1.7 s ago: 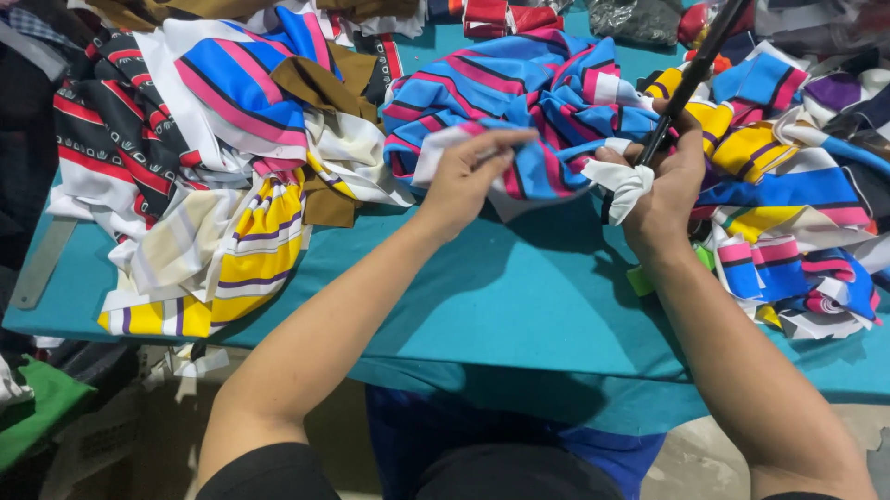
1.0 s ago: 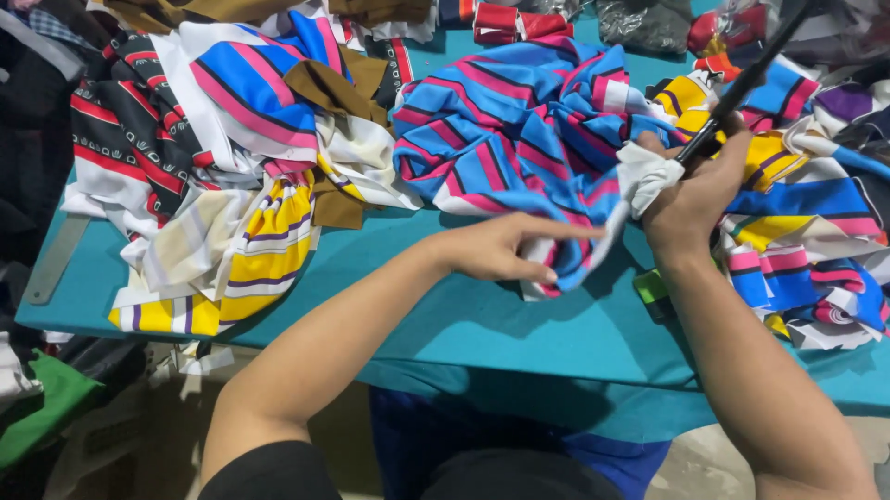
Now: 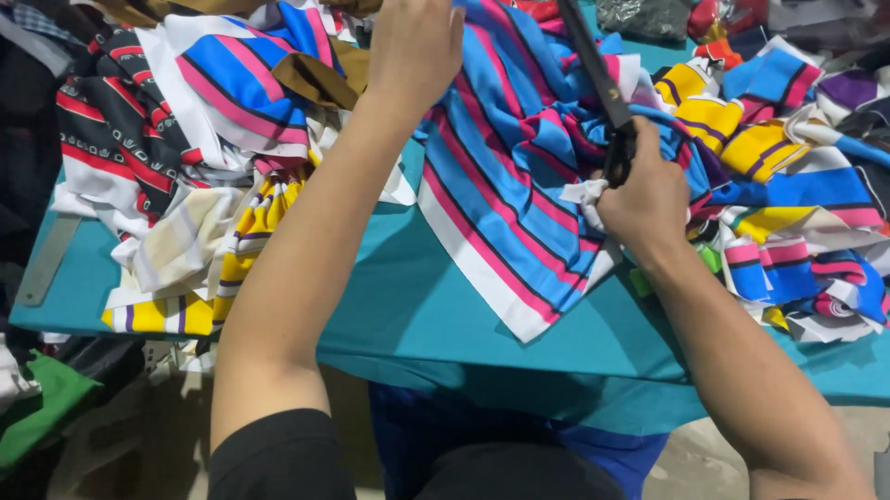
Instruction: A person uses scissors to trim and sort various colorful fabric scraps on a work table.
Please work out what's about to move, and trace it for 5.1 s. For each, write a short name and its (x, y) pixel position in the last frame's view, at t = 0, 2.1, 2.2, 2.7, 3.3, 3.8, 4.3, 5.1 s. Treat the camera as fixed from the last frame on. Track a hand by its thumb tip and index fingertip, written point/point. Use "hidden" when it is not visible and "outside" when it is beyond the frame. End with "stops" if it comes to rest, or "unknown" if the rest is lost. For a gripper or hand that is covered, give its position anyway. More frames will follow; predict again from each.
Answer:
large black scissors: (613, 100) (654, 98) (694, 91) (705, 93) (715, 97) (617, 112) (593, 113) (583, 112)
light blue and pink striped fabric: (521, 160) (535, 147) (548, 147) (550, 135) (557, 144) (540, 139) (534, 143) (533, 123)
right hand: (599, 178)/(630, 119) (609, 146)/(657, 93) (638, 132)/(687, 90) (641, 135)/(705, 86) (648, 126)/(720, 82) (573, 182)/(617, 110) (559, 184)/(597, 113) (556, 190)/(595, 117)

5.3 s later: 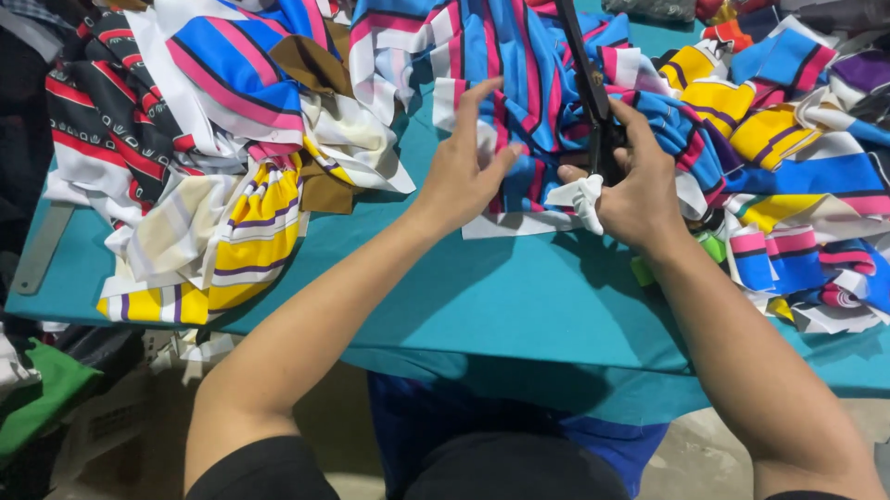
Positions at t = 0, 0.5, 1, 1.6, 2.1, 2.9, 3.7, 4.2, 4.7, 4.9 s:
large black scissors: (594, 97) (619, 152) (637, 191) (606, 222) (614, 93) (631, 67) (537, 142) (533, 163) (524, 190) (522, 184)
light blue and pink striped fabric: (535, 104) (534, 102) (542, 111) (539, 98) (530, 71) (521, 68) (546, 76) (536, 75) (544, 84) (541, 85)
left hand: (520, 149)/(506, 88) (489, 193)/(537, 190) (515, 198)/(543, 175) (509, 172)/(534, 144) (530, 132)/(549, 73) (520, 131)/(547, 123) (444, 75)/(445, 32) (421, 49)/outside (451, 68)/(420, 10) (454, 71)/(424, 10)
right hand: (558, 173)/(599, 98) (626, 247)/(650, 154) (619, 284)/(597, 269) (606, 311)/(630, 226) (578, 177)/(621, 107) (585, 137)/(634, 76) (585, 222)/(542, 159) (633, 226)/(541, 201) (603, 273)/(531, 229) (584, 257)/(528, 224)

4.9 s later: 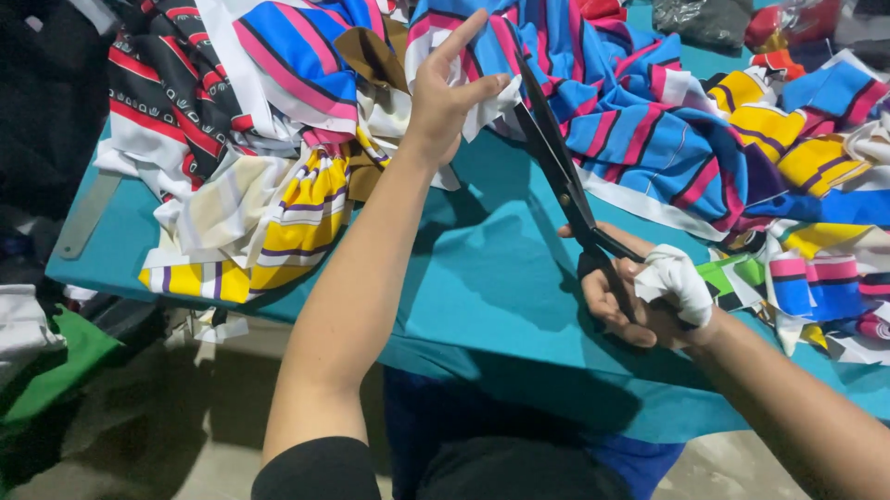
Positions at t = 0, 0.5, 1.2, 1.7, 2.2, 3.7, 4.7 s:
large black scissors: (567, 192) (533, 174) (553, 169) (543, 170) (545, 169) (552, 168) (555, 163)
left hand: (507, 77)/(484, 15) (475, 54)/(448, 4) (474, 54)/(443, 6) (498, 73)/(471, 9) (513, 80)/(485, 8) (535, 107)/(505, 16) (539, 118)/(512, 19)
right hand: (626, 268)/(567, 232) (597, 246)/(536, 229) (619, 229)/(552, 215) (571, 248)/(540, 215) (550, 253)/(534, 219) (545, 250)/(539, 217) (552, 247)/(542, 212)

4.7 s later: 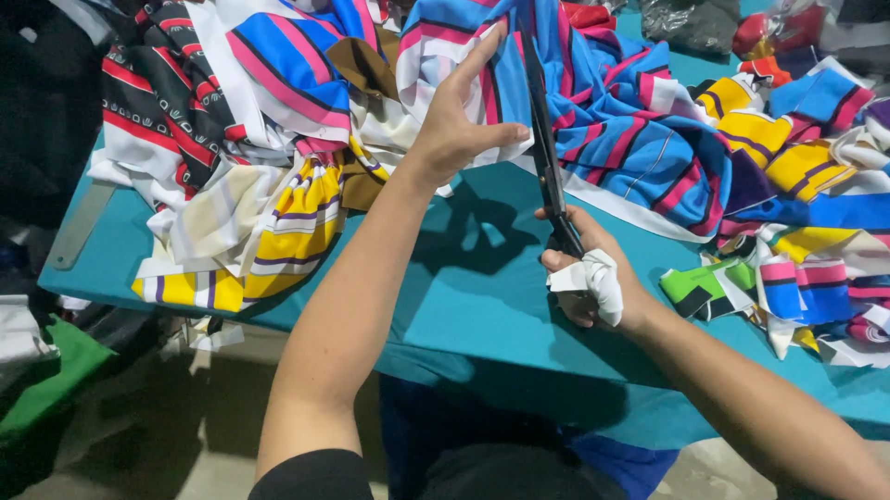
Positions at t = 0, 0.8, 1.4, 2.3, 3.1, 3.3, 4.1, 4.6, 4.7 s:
large black scissors: (548, 169) (548, 167) (599, 240) (624, 107) (774, 116) (619, 122) (586, 135) (594, 134) (594, 135)
light blue and pink striped fabric: (584, 104) (584, 101) (575, 102) (560, 97) (567, 102) (559, 101) (563, 115) stops
left hand: (532, 125)/(504, 29) (532, 128)/(505, 30) (448, 61)/(458, 37) (505, 110)/(519, 59) (520, 127)/(548, 111) (524, 115)/(533, 66) (525, 136)/(551, 111) (519, 151)/(552, 138) (521, 139)/(549, 119)
right hand: (546, 253)/(536, 218) (544, 255)/(536, 221) (612, 323)/(616, 248) (607, 196)/(645, 120) (684, 168)/(772, 105) (589, 214)/(628, 133) (572, 213)/(606, 136) (577, 202)/(612, 135) (576, 203)/(612, 136)

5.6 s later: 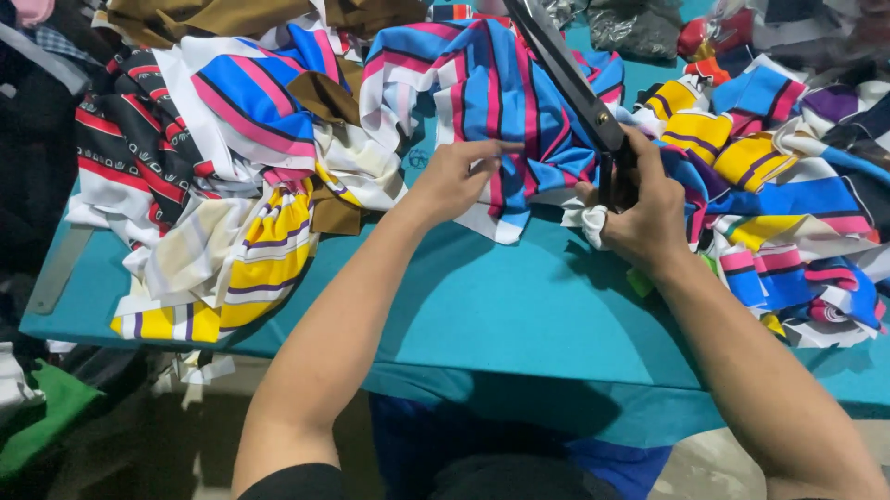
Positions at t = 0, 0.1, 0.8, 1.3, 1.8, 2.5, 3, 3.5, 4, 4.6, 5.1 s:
large black scissors: (598, 119) (599, 120) (620, 106) (645, 97) (596, 141) (550, 174) (545, 183) (520, 173) (523, 180) stops
light blue and pink striped fabric: (521, 118) (522, 118) (527, 117) (524, 118) (520, 123) (540, 109) (549, 112) (550, 125) stops
left hand: (497, 159)/(521, 144) (488, 165)/(531, 142) (524, 183)/(548, 174) (502, 167)/(547, 159) (509, 180)/(543, 191) (450, 97)/(436, 53) (459, 108)/(440, 50) (480, 114)/(456, 47) (494, 130)/(460, 47) (493, 136)/(457, 47) (493, 137)/(458, 47)
right hand: (572, 186)/(612, 127) (573, 186)/(614, 126) (630, 191)/(654, 118) (613, 179)/(653, 114) (598, 215)/(575, 160) (649, 229)/(553, 196) (640, 231)/(545, 215) (576, 257)/(522, 220) (557, 266)/(520, 223) (539, 271)/(514, 228) (536, 274)/(514, 232)

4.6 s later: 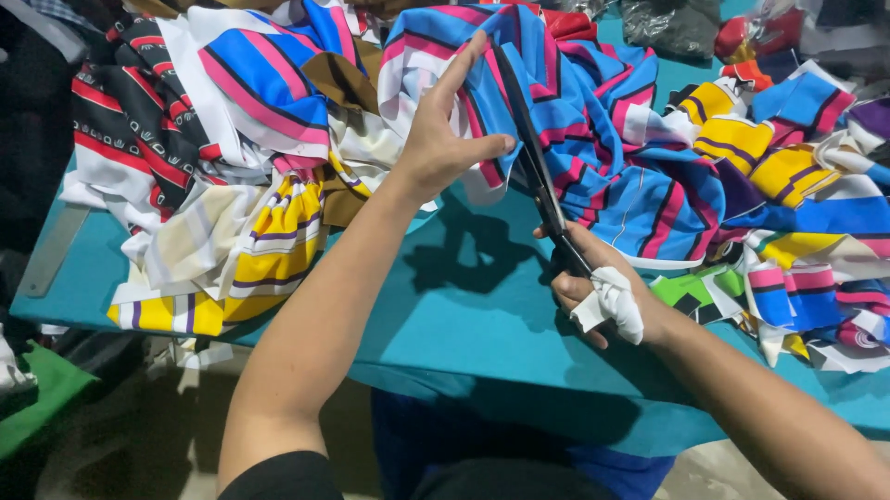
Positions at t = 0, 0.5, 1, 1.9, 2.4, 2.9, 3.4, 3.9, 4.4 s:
large black scissors: (542, 187) (541, 187) (542, 188) (549, 207) (678, 207) (578, 126) (832, 123) (574, 154) (622, 133)
light blue and pink striped fabric: (577, 132) (576, 131) (577, 131) (567, 129) (547, 124) (533, 105) (555, 130) (547, 123) (539, 134)
left hand: (516, 138)/(482, 39) (516, 140)/(483, 40) (521, 149)/(485, 41) (456, 75)/(469, 43) (470, 101)/(476, 62) (464, 104)/(472, 68) (503, 163)/(521, 135) (490, 159)/(506, 131) (454, 176)/(464, 130)
right hand: (559, 285)/(532, 237) (556, 288)/(532, 241) (557, 289)/(531, 242) (566, 299)/(559, 228) (628, 318)/(674, 221) (579, 209)/(602, 139) (737, 135)/(854, 90) (576, 238)/(590, 154) (603, 211)/(634, 132)

